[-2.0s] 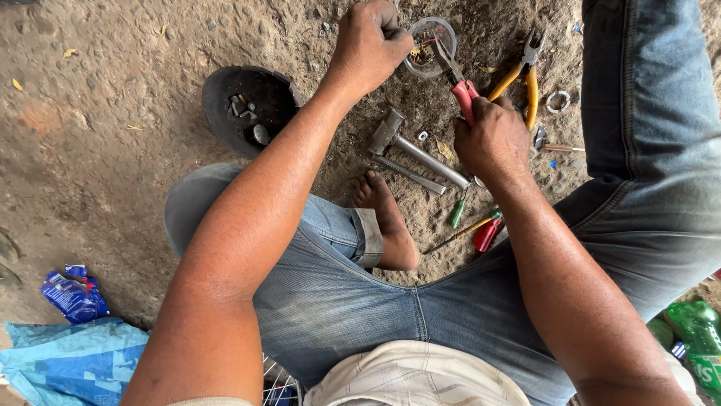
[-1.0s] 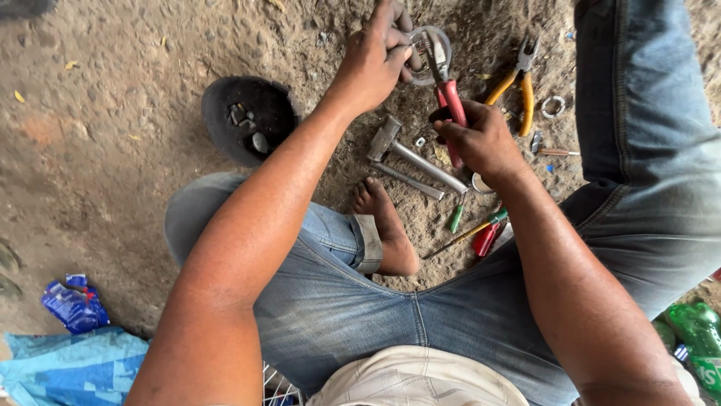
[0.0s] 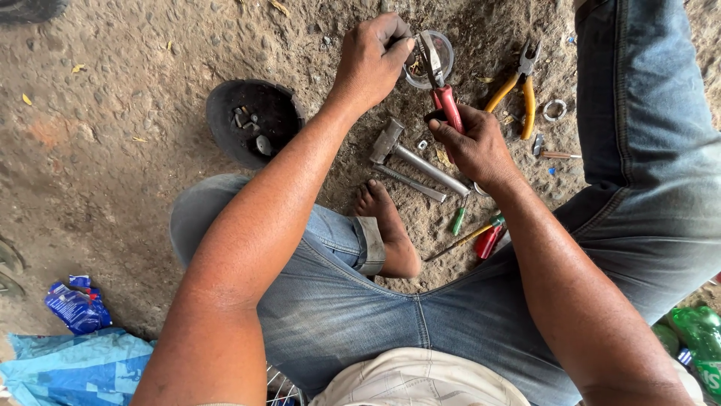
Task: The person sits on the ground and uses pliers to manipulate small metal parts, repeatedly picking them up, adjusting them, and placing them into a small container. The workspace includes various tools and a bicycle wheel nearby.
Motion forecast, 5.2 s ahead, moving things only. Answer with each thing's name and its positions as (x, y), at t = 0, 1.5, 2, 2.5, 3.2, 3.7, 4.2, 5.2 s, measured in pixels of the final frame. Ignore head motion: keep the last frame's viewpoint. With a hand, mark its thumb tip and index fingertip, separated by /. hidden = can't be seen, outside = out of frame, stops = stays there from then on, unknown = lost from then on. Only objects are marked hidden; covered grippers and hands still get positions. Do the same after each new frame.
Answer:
red-handled pliers: (442, 91) (444, 114) (437, 112) (439, 110) (442, 108) (433, 111) stops
small wire piece with metal terminal: (416, 38) hidden (423, 56) (427, 53) hidden hidden (421, 54) (419, 53)
left hand: (408, 41)/(405, 49) (417, 66)/(411, 70) (414, 62)/(411, 68) (419, 57)/(414, 65) (416, 56)/(412, 66) (414, 59)/(409, 68) stops
right hand: (431, 125)/(438, 117) (423, 149)/(432, 155) (423, 148)/(424, 144) (422, 143)/(424, 119) (426, 137)/(434, 141) (419, 146)/(420, 138) (419, 142)/(421, 135) (417, 149)/(416, 142)

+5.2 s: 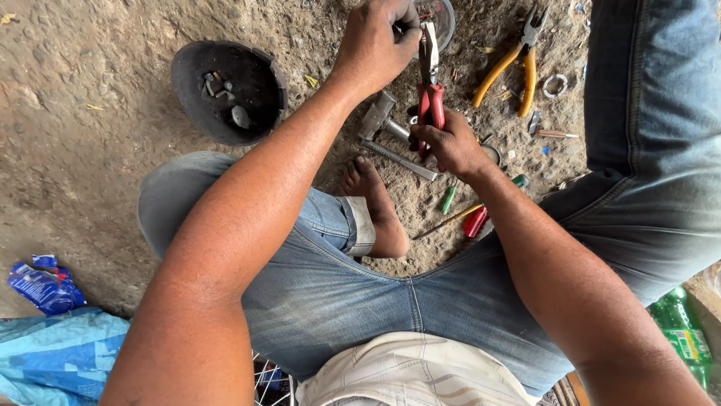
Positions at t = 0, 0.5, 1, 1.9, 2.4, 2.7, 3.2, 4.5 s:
red-handled pliers: (430, 87) (434, 87) (431, 88) (431, 88) (428, 90) (431, 87) (431, 89) (452, 74)
right hand: (416, 128)/(414, 120) (419, 125)/(424, 133) (415, 129)/(411, 115) (418, 126)/(423, 133) (414, 130)/(414, 129) (418, 124)/(420, 128) (422, 129)/(420, 122) (437, 113)/(439, 110)

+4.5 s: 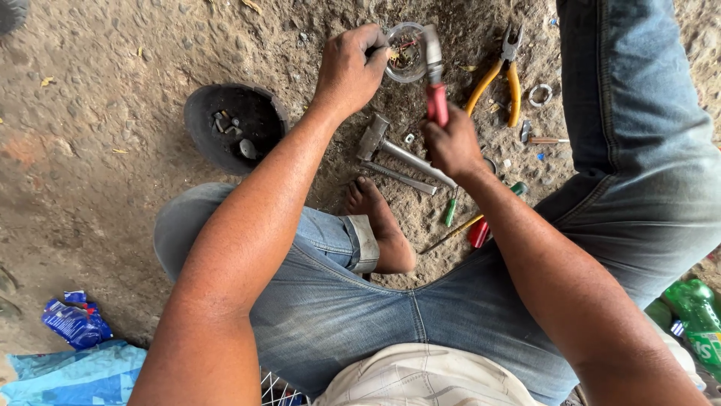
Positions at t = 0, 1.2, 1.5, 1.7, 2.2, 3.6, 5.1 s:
red-handled pliers: (435, 87) (419, 94) (415, 95) (415, 97) (411, 100) (410, 100) (420, 86)
left hand: (386, 50)/(382, 57) (394, 60)/(388, 65) (394, 68)/(389, 71) (392, 62)/(387, 67) (388, 46)/(384, 55) (389, 56)/(382, 65) (398, 52)/(395, 70)
right hand: (426, 125)/(428, 122) (411, 136)/(416, 123) (411, 136)/(417, 123) (410, 138)/(414, 127) (405, 138)/(404, 139) (407, 141)/(407, 141) (416, 124)/(423, 110)

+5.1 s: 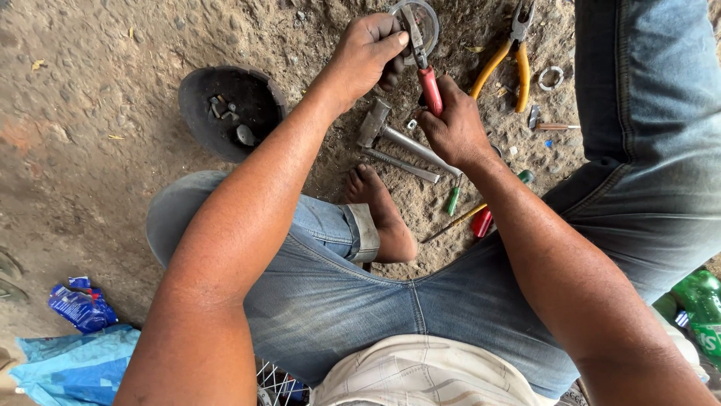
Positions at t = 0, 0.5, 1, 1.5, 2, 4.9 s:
red-handled pliers: (426, 71) (506, 21) (439, 59) (444, 48) (537, 32) (515, 42)
left hand: (403, 34)/(400, 53) (403, 38)/(397, 52) (415, 41)/(409, 38) (389, 32)/(388, 42) unknown
right hand: (421, 111)/(429, 97) (473, 69)/(481, 52) (434, 104)/(438, 79) (440, 88)/(443, 67) outside/(551, 30) (461, 74)/(463, 72)

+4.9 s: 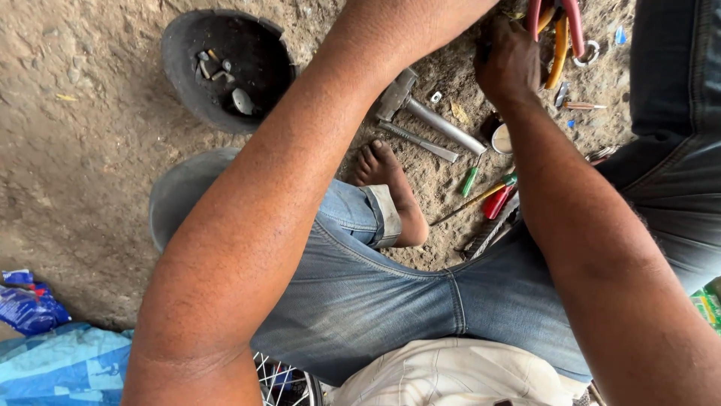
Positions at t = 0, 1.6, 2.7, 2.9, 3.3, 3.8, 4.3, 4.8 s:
red-handled pliers: (554, 9) outside outside outside outside outside outside outside
small wire piece with metal terminal: hidden hidden outside outside outside (532, 14) hidden hidden
right hand: (487, 40)/(490, 39) (537, 4)/outside (506, 46)/(504, 29) (501, 53)/(502, 31) (505, 52)/(507, 28) (539, 26)/(544, 12) (515, 39)/(519, 29) (513, 46)/(515, 35)

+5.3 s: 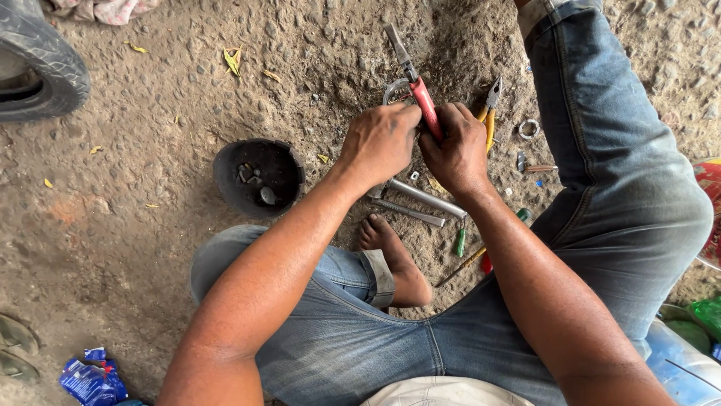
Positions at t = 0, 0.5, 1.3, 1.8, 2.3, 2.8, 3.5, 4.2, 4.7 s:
red-handled pliers: (417, 85) (460, 80) (407, 115) (403, 122) (419, 141) (418, 147) (429, 140) (426, 105) (424, 102)
small wire piece with metal terminal: hidden (393, 79) (393, 89) (390, 98) (404, 91) (402, 95) (397, 94) (401, 123) (407, 128)
left hand: (406, 127)/(409, 130) (390, 81)/(380, 92) (389, 89)/(384, 96) (386, 98)/(385, 99) (396, 96)/(391, 99) (396, 99)/(392, 101) (385, 94)/(389, 90) (399, 123)/(404, 120) (404, 125)/(401, 121)
right hand: (428, 131)/(435, 127) (427, 120)/(425, 126) (399, 151)/(399, 154) (394, 150)/(399, 161) (409, 172)/(410, 171) (409, 179)/(414, 175) (417, 174)/(423, 173) (408, 149)/(411, 130) (409, 145)/(416, 127)

